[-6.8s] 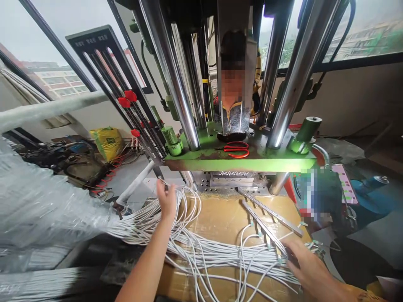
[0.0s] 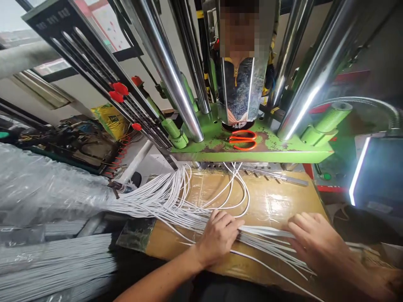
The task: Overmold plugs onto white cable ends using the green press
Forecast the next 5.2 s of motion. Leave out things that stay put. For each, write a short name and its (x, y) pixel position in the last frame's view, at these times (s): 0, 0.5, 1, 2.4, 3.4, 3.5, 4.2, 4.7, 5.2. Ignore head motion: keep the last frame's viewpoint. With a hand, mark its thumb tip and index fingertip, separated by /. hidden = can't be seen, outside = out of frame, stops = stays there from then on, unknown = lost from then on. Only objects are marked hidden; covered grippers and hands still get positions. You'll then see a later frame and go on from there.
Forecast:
long metal jig bar with pins: (276, 175) (276, 175) (276, 175) hidden (261, 211) (262, 211) (264, 212) stops
small bunch of white cables: hidden hidden (259, 253) (239, 256) (237, 244) (236, 237) (240, 236) (237, 229) (237, 225)
large bundle of white cables: (246, 234) (231, 227) (217, 225) stops
left hand: (236, 229)/(244, 221) (238, 205)/(236, 214) (243, 274)/(247, 276) (254, 251)/(266, 249) (263, 238)/(269, 238) (257, 228)/(261, 232) (253, 230)/(268, 228) (246, 207)/(249, 204) (254, 210)/(259, 212)
right hand: (289, 231)/(286, 233) (260, 248)/(257, 250) (268, 233)/(266, 245) unknown

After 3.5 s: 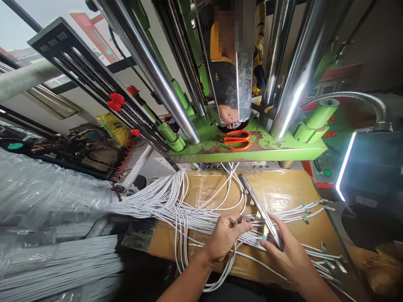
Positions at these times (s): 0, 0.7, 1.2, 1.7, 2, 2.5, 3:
small bunch of white cables: (233, 235) (238, 234) (234, 228) (235, 224) (236, 224) stops
left hand: (253, 226)/(258, 229) (251, 228)/(265, 226) (242, 205)/(246, 203) (251, 209)/(257, 210) (247, 211)/(258, 210) (245, 212)/(258, 211) (245, 206)/(243, 199)
right hand: (263, 238)/(266, 215) (265, 237)/(266, 215) (266, 233)/(265, 212) (266, 235)/(266, 213) (265, 234)/(266, 212) (266, 235)/(266, 214) (273, 235)/(271, 214)

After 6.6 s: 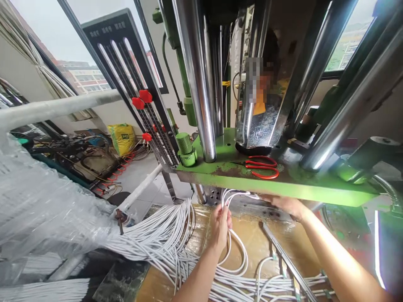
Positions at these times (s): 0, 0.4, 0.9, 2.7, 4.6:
long metal jig bar with pins: (288, 261) (288, 261) (288, 261) (299, 273) (261, 193)
long metal jig bar with pins: (259, 197) (274, 217) (299, 254) stops
small bunch of white cables: (225, 208) (239, 216) (270, 257) (193, 227) hidden
small bunch of white cables: (262, 277) (262, 277) (262, 277) (267, 289) (244, 216)
left hand: (229, 206)/(232, 205) (239, 216)/(240, 225) (268, 256)/(254, 266) (196, 202)/(188, 192) (244, 191)/(238, 189)
right hand: (260, 196)/(259, 193) (299, 235)/(286, 233) (341, 290)/(318, 278) outside/(318, 299) (263, 190)/(263, 188)

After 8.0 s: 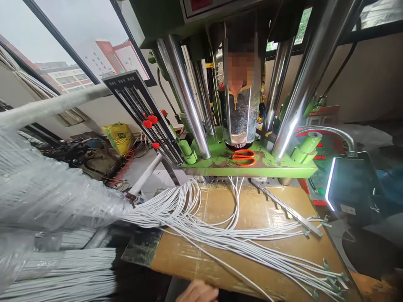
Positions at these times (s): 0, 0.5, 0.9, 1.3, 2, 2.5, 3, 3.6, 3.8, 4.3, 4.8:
long metal jig bar with pins: (286, 208) (286, 208) (286, 208) (286, 208) (286, 208) (276, 209) (270, 224) stops
small bunch of white cables: hidden hidden (231, 233) (258, 294) (251, 263) (249, 261) (254, 266) (255, 264) (256, 261) (248, 245) (250, 246)
large bundle of white cables: (230, 239) (247, 240) (246, 236) (231, 230) stops

